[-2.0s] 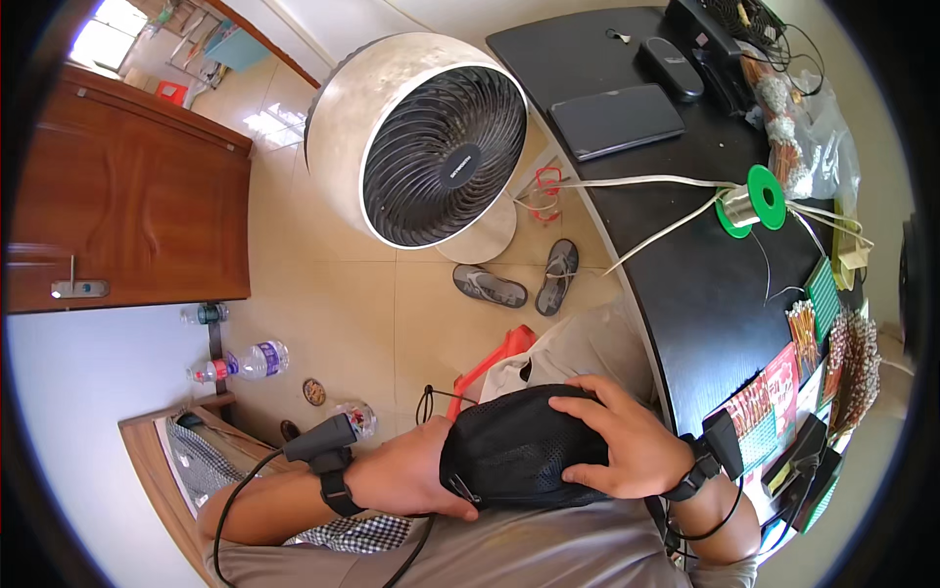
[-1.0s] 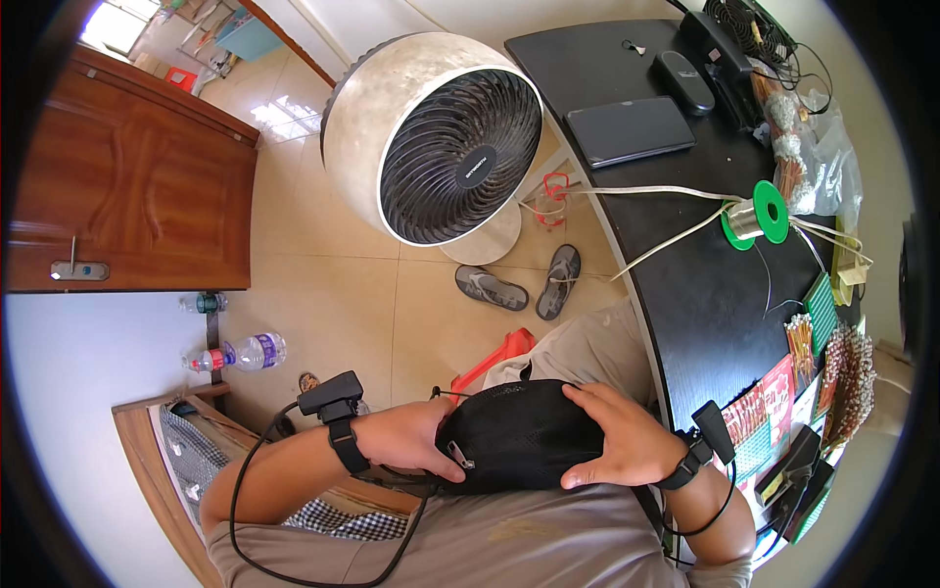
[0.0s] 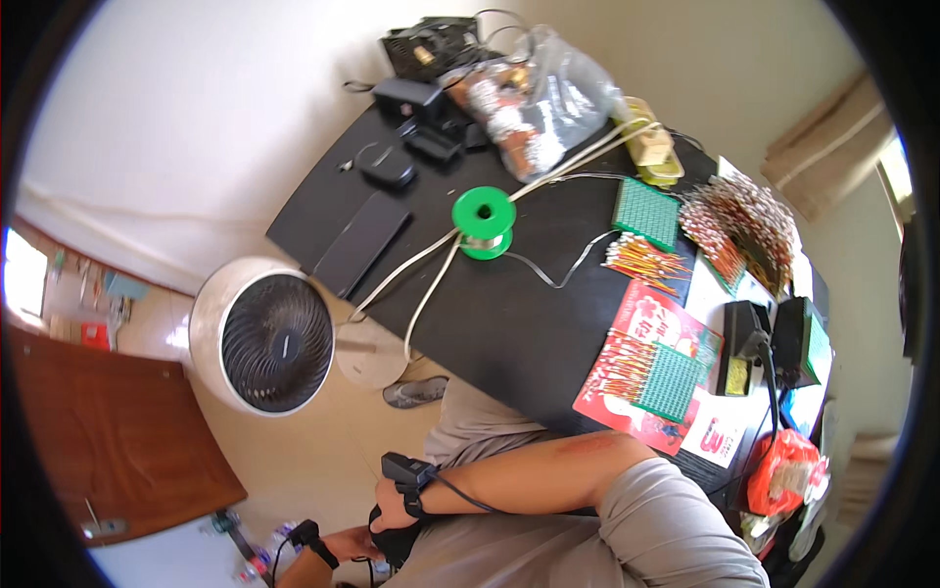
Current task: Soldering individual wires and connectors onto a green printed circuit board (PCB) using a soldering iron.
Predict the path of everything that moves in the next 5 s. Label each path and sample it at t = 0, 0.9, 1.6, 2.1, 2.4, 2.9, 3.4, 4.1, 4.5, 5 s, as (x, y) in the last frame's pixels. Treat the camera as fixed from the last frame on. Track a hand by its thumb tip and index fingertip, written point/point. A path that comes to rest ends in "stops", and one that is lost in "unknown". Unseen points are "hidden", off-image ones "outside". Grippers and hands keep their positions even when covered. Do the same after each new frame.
black soldering iron: (770, 373) (770, 373) (770, 373) (770, 373) (770, 373) (773, 375) (777, 401) (764, 392) stops
left hand: (381, 560)/(391, 530) (406, 483)/(413, 467) (392, 498)/(396, 462) (391, 502)/(392, 493) (407, 506)/(408, 496) (501, 471)/(507, 458) (632, 336)/(632, 333) (601, 263)/(607, 255) (593, 267)/(600, 262) (596, 248)/(600, 244)
right hand: (378, 533)/(399, 503) (658, 428)/(675, 395) (713, 398)/(729, 380) (745, 390)/(755, 379) (740, 391)/(749, 381) (774, 383)/(777, 368) (772, 409)/(784, 402) (753, 410)/(771, 394) stops

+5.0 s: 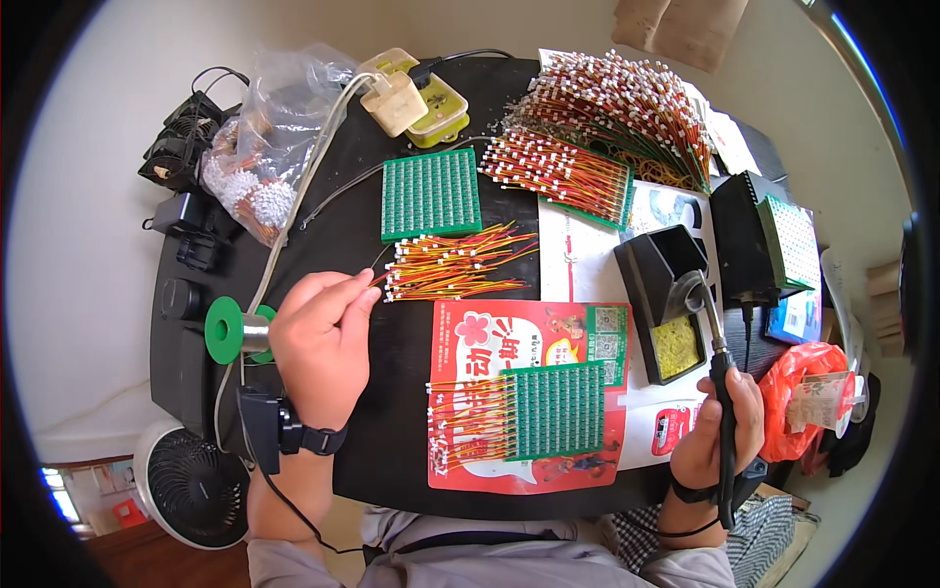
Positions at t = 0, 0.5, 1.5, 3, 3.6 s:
black soldering iron: (721, 367) (695, 384) (631, 443) (612, 423) (595, 420)
red and yellow connector wire: (378, 279) (465, 341) (506, 433) (519, 398) (514, 396)
left hand: (361, 290)/(362, 282) (448, 368)/(464, 364) (500, 435)/(498, 421) (497, 411)/(514, 397) (485, 419)/(507, 400)
right hand: (708, 403)/(733, 369) (677, 417)/(704, 385) (602, 492)/(653, 435) (592, 457)/(628, 423) (576, 460)/(610, 420)

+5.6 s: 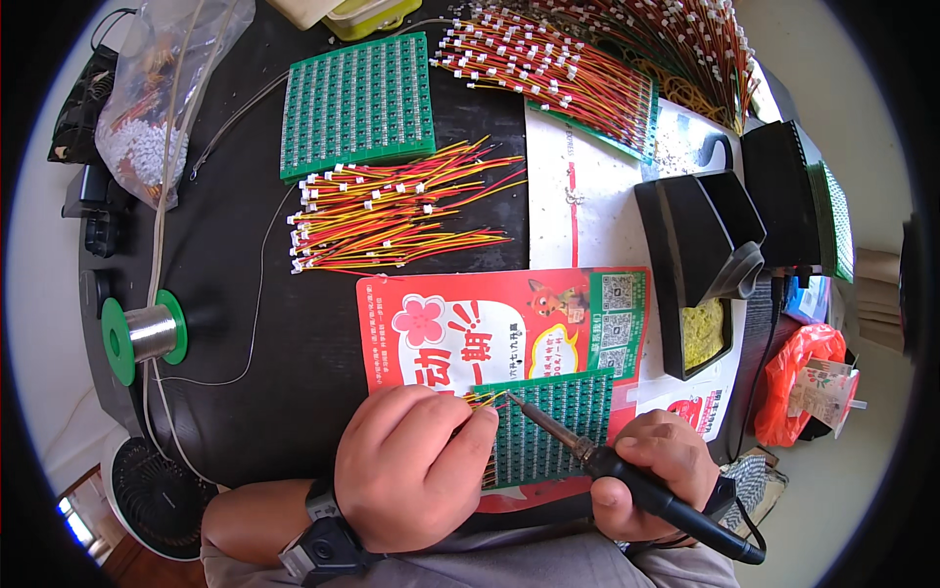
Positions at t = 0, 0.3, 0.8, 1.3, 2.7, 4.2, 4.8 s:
black soldering iron: (607, 463) (607, 465) (608, 463) (604, 463) (685, 434) (669, 453) (663, 451)
right hand: (567, 492)/(621, 445) (567, 496)/(626, 447) (570, 494)/(624, 448) (564, 495)/(623, 447) (683, 440)/(697, 414) (665, 464)/(683, 431) (655, 466)/(676, 427)

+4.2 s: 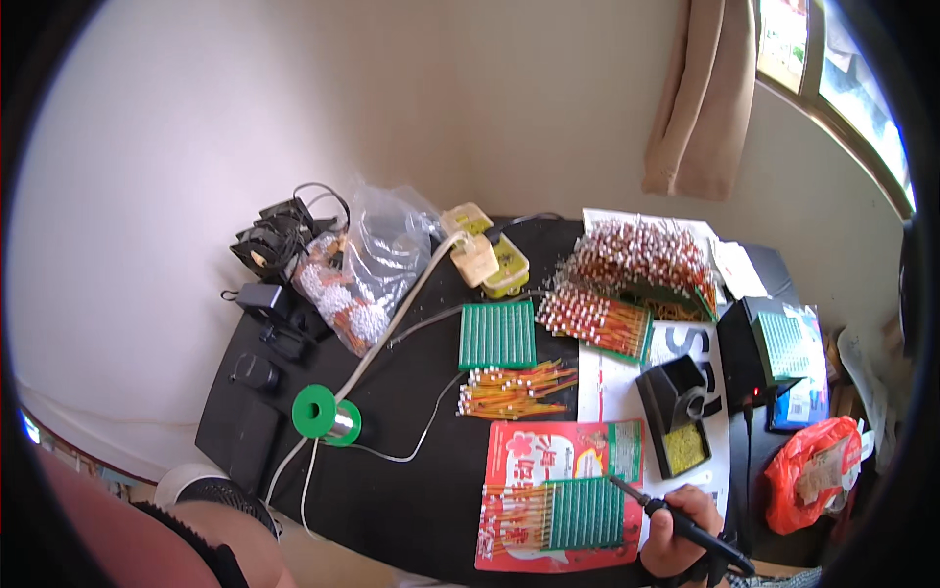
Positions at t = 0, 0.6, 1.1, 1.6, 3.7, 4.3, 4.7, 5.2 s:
black soldering iron: (660, 510) (654, 507) (661, 505) (662, 505) (649, 512) (652, 519) (631, 527) (629, 520)
red and yellow connector wire: hidden hidden hidden hidden (525, 469) (506, 466) (557, 496) (558, 510)
left hand: (201, 541)/(99, 397) (202, 525)/(128, 403) (198, 528)/(146, 410) (195, 526)/(141, 418) (528, 490)/(525, 466) (515, 466)/(523, 464) (528, 503)/(553, 485) (546, 507)/(553, 498)
right hand: (654, 511)/(671, 500) (646, 511)/(663, 495) (653, 514)/(671, 494) (657, 517)/(673, 494) (636, 512)/(659, 496) (648, 523)/(668, 507) (615, 534)/(641, 510) (611, 531)/(640, 506)

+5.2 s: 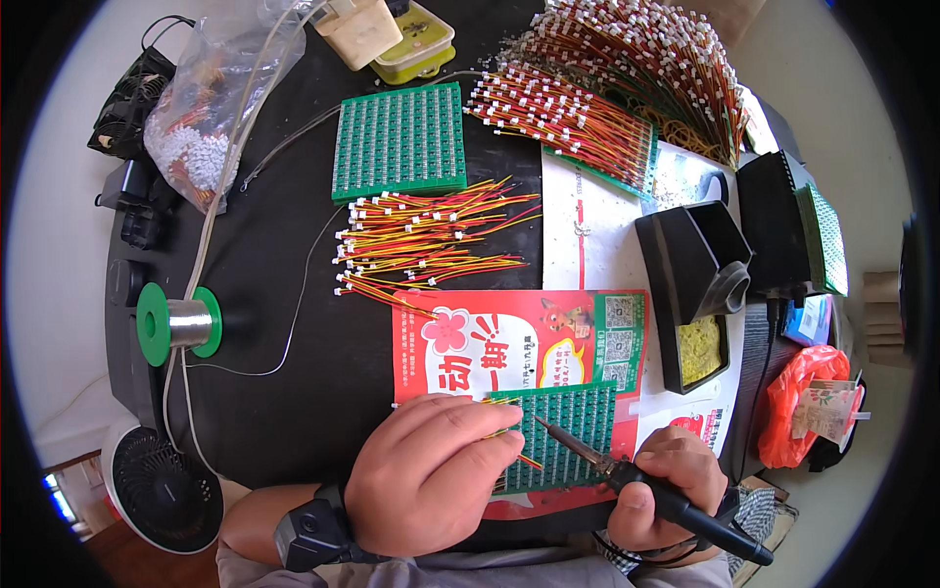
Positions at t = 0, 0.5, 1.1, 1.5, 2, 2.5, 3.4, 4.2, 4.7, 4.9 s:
black soldering iron: (629, 476) (621, 472) (611, 470) (615, 475) (615, 474) (609, 473) (609, 474) (654, 472) stops
red and yellow connector wire: (520, 456) (504, 413) (505, 411) (505, 409) (505, 414) (504, 413) (504, 411) hidden hidden hidden
left hand: (501, 446)/(511, 439) (487, 441)/(500, 420) (481, 442)/(502, 418) (480, 438)/(505, 415) (481, 444)/(504, 427) (480, 444)/(504, 423) (481, 441)/(504, 423) (355, 318)/(367, 281) (364, 287)/(374, 252) (367, 286)/(376, 254)
right hand: (600, 490)/(646, 456) (600, 493)/(638, 454) (591, 495)/(631, 454) (592, 502)/(634, 458) (595, 500)/(634, 460) (589, 498)/(628, 455) (591, 499)/(630, 460) (657, 495)/(678, 452) (640, 492)/(676, 453) (638, 491)/(673, 454)

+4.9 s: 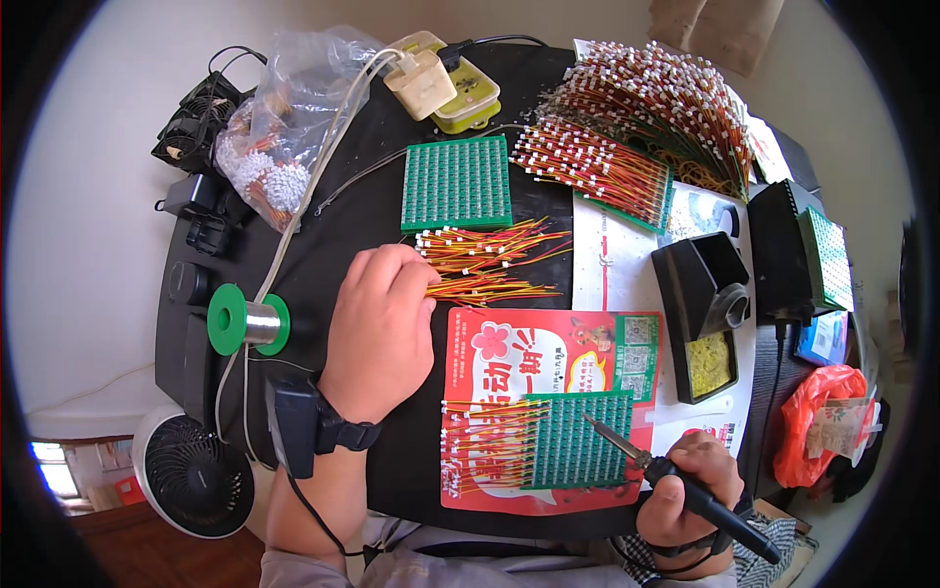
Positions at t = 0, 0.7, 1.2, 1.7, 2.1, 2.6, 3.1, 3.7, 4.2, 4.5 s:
black soldering iron: (662, 472) (662, 471) (664, 471) (701, 470) (701, 466) (697, 469) (689, 471) (692, 473) (673, 474) (670, 475)
bunch of red and yellow wires: (467, 287) (456, 283) (464, 304) (538, 348) (524, 350) (510, 356) stops
red and yellow connector wire: hidden hidden hidden hidden hidden hidden hidden (485, 392) (453, 428) (438, 412)
left hand: (421, 304)/(431, 278) (399, 299)/(406, 275) (422, 326)/(426, 308) (497, 373)/(504, 342) (494, 379)/(502, 341) (470, 372)/(483, 339) (468, 352)/(483, 332) (446, 388)/(449, 384) (461, 435)/(462, 415) (484, 432)/(493, 409)
right hand: (646, 485)/(680, 455) (648, 481)/(681, 452) (647, 482)/(682, 453) (707, 489)/(720, 453) (713, 482)/(719, 451) (705, 483)/(715, 453) (698, 487)/(712, 455) (700, 487)/(713, 456) (675, 499)/(695, 464) (643, 493)/(685, 462)

